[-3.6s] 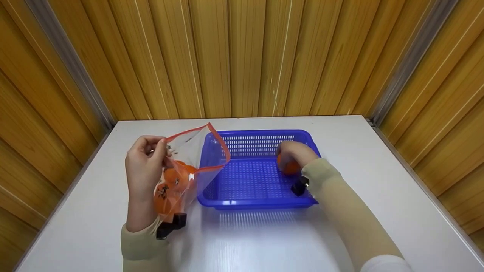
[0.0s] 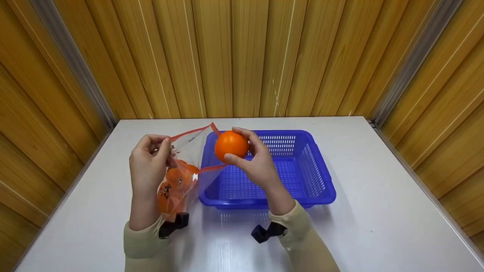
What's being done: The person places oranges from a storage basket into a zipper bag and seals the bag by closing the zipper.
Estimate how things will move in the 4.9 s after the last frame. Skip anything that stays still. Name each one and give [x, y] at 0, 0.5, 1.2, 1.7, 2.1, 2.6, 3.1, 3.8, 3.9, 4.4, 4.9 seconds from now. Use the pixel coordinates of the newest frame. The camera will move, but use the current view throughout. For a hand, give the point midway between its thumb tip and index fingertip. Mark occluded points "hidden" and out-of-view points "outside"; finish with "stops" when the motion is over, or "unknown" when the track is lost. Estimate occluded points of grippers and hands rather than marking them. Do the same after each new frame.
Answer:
orange: hidden [226, 149] [217, 156] [198, 170] hidden hidden hidden hidden hidden hidden hidden

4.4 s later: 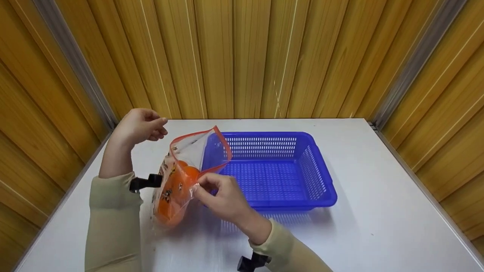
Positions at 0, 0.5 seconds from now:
left hand: [172, 125] [202, 131]

